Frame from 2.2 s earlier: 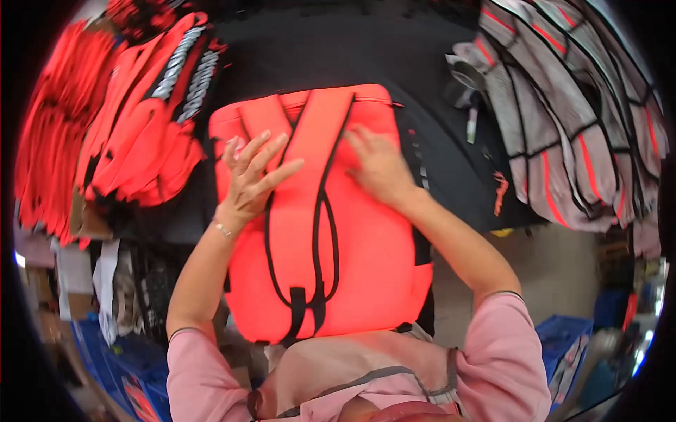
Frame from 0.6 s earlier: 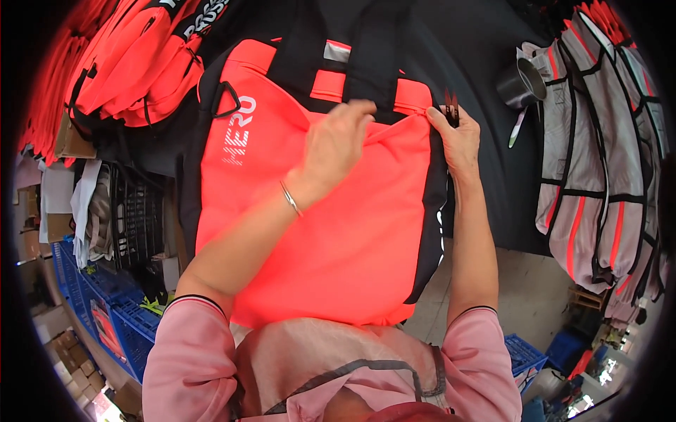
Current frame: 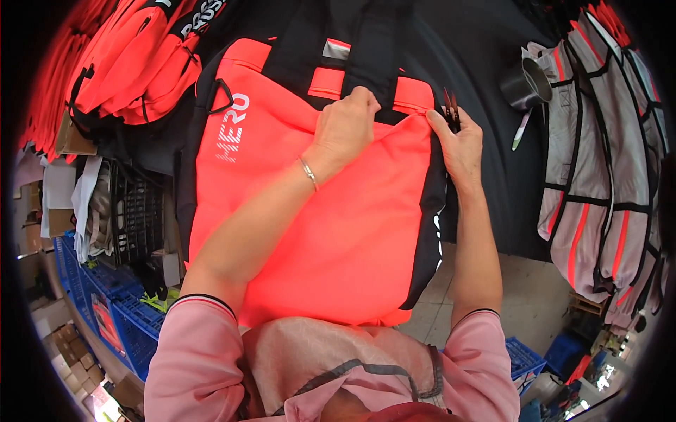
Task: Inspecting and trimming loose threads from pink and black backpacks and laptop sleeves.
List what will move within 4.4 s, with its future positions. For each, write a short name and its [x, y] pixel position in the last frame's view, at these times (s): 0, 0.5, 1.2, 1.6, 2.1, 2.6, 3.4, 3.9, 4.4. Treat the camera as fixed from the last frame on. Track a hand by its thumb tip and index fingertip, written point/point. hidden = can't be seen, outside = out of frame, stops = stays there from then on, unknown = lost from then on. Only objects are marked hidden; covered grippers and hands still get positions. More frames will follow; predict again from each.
black-handled thread snips: [451, 112] [391, 94] [415, 57] [418, 66] [403, 66] [374, 133] [352, 84] stops
left hand: [374, 106]/[366, 105] [364, 105]/[359, 108] [395, 184]/[388, 183] [346, 82]/[343, 74] [344, 80]/[344, 92] [345, 78]/[344, 92] stops
right hand: [428, 113]/[433, 112] [399, 100]/[405, 88] [387, 82]/[405, 64] [391, 83]/[411, 68] [390, 80]/[405, 64] [376, 143]/[374, 139] [369, 93]/[385, 86] stops

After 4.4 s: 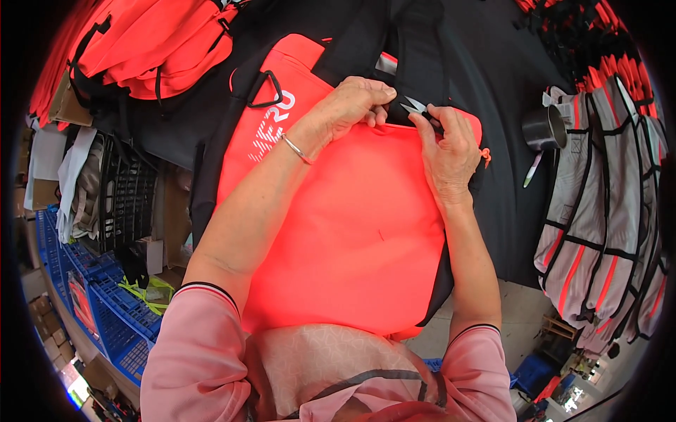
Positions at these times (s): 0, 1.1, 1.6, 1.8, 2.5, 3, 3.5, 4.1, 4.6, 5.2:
neon pink and black backpack: [342, 198] [341, 196] [343, 197] [343, 196] [343, 197] [343, 197] [339, 200] [338, 200] [327, 194] [326, 196]
black-handled thread snips: [425, 112] [429, 104] [428, 110] [424, 106] [434, 102] [460, 94] [451, 81] [425, 49] [397, 81] [387, 88]
left hand: [393, 90]/[390, 107] [393, 91]/[392, 106] [393, 93]/[394, 105] [393, 91]/[392, 105] [383, 97]/[397, 103] [376, 89]/[387, 87] [372, 168]/[372, 157] [378, 158]/[376, 150] [341, 99]/[337, 92] [317, 101]/[319, 97]
right hand: [415, 117]/[432, 115] [423, 109]/[439, 101] [419, 114]/[437, 111] [417, 111]/[436, 110] [425, 103]/[441, 101] [430, 82]/[444, 83] [438, 80]/[444, 86] [415, 53]/[421, 55] [388, 77]/[394, 75] [375, 87]/[388, 81]

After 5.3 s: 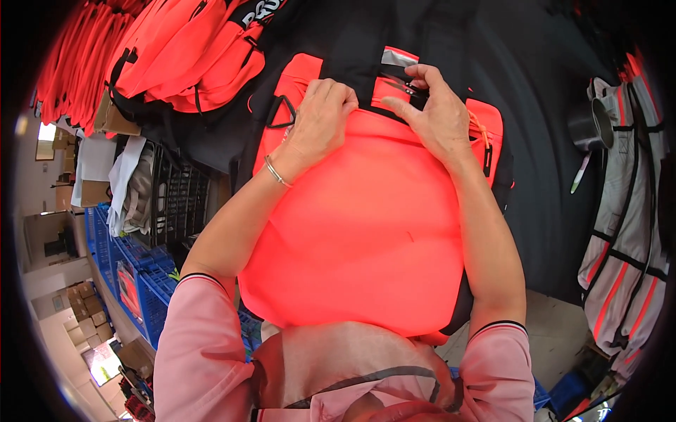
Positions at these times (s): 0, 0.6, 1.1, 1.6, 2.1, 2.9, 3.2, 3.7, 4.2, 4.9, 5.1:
neon pink and black backpack: [362, 203] [358, 203] [356, 208] [348, 224] [345, 262] [351, 274] [356, 270] [357, 269] [364, 263] [360, 272] [357, 272]
black-handled thread snips: [407, 88] [382, 102] [398, 104] [379, 201] [365, 158] [419, 201] [391, 171] [363, 212] [391, 135] [394, 189] [393, 187]
left hand: [346, 106]/[349, 103] [351, 101]/[350, 98] [326, 94]/[327, 78] [300, 120]/[288, 67] [277, 174]/[292, 134] [309, 182]/[323, 144] [309, 181]/[326, 133] [311, 182]/[328, 133] [311, 181]/[326, 136] [310, 192]/[332, 126] [310, 194]/[332, 128]
right hand: [391, 95]/[414, 86] [377, 107]/[395, 99] [379, 113]/[405, 95] [363, 216]/[364, 182] [343, 176]/[353, 150] [372, 210]/[393, 201] [377, 187]/[397, 160] [382, 184]/[362, 172] [378, 150]/[397, 120] [383, 194]/[401, 185] [383, 194]/[401, 184]

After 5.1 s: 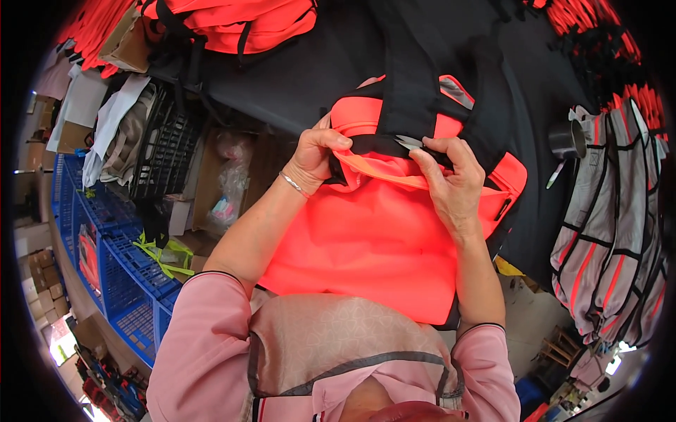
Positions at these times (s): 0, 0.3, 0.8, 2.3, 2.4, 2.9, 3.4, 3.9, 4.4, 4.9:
neon pink and black backpack: [378, 224] [379, 224] [379, 224] [381, 204] [378, 202] [380, 190] [385, 191] [392, 172] [377, 183] [384, 190]
black-handled thread snips: [424, 148] [419, 147] [422, 155] [494, 97] [472, 88] [465, 112] [467, 113] [515, 77] [496, 76] [407, 96]
left hand: [344, 144]/[367, 94] [344, 144]/[365, 96] [343, 144]/[365, 97] [392, 151]/[386, 90] [397, 127]/[383, 65] [334, 129]/[324, 111] [349, 91]/[324, 83] [327, 71]/[319, 86] [305, 182]/[311, 169] [327, 202]/[319, 171]
right hand: [414, 152]/[430, 146] [412, 151]/[428, 144] [413, 155]/[424, 147] [471, 89]/[471, 99] [442, 78]/[451, 82] [451, 103]/[459, 110] [450, 102]/[456, 110] [497, 66]/[496, 76] [471, 57]/[475, 62] [374, 100]/[392, 115]

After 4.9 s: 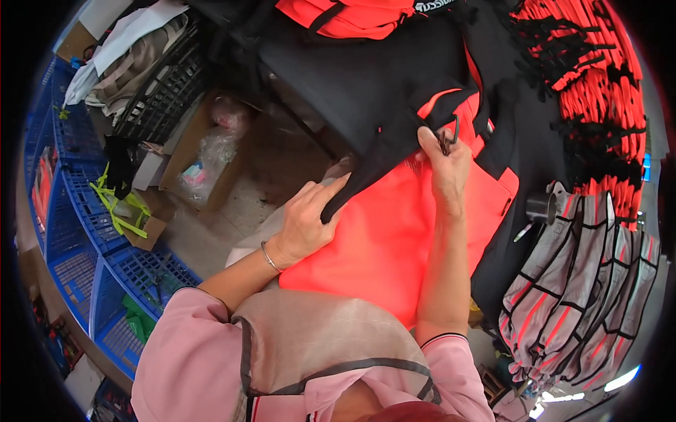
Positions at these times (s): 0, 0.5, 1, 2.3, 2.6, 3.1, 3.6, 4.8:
neon pink and black backpack: [401, 211] [394, 221] [389, 219] [379, 215] [396, 220] [412, 207] [412, 198] [433, 233]
black-handled thread snips: [447, 138] [450, 152] [457, 136] [445, 134] [451, 134] [543, 163] [528, 159] [480, 235]
left hand: [340, 206]/[347, 175] [336, 230]/[327, 176] [329, 244]/[316, 204] [336, 218]/[333, 203] [341, 213]/[335, 191] [404, 189]/[422, 151] [462, 170]/[461, 160] [442, 265]/[458, 255]
right hand: [419, 130]/[427, 149] [427, 141]/[431, 153] [435, 124]/[438, 131] [427, 124]/[423, 135] [429, 121]/[425, 130] [532, 149]/[526, 151] [517, 142]/[517, 142] [471, 225]/[461, 229]

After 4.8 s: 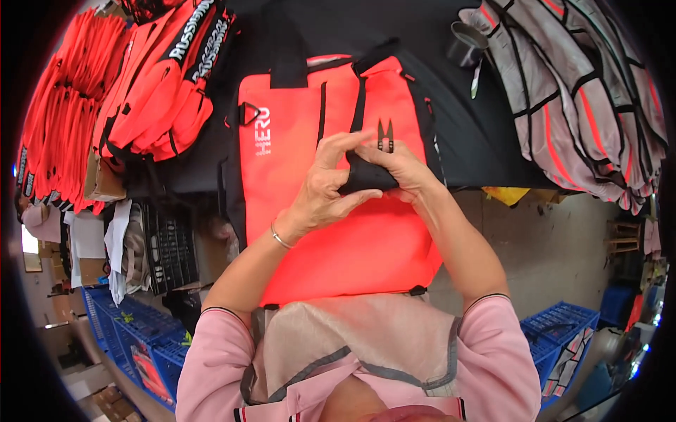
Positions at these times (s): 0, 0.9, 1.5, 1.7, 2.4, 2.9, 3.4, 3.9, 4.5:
neon pink and black backpack: [333, 185] [330, 175] [330, 182] [334, 187] [332, 201] stops
black-handled thread snips: [386, 139] [400, 194] [402, 202] [445, 180] [427, 294] [400, 230] [383, 243] [372, 257] [388, 210]
left hand: [375, 197]/[375, 176] [374, 202]/[378, 189] [374, 212]/[381, 197] [372, 236]/[375, 226] [352, 240]/[307, 190] [351, 220]/[349, 208] [359, 246]/[363, 231] [352, 239]/[354, 231] [354, 243]/[354, 238]
right hand: [361, 143]/[365, 154] [397, 198]/[406, 192] [398, 204]/[407, 198] [440, 177]/[450, 168] [425, 301]/[417, 291] [378, 246]/[383, 236] [383, 230]/[380, 220] [368, 242]/[369, 239] [382, 229]/[385, 210]

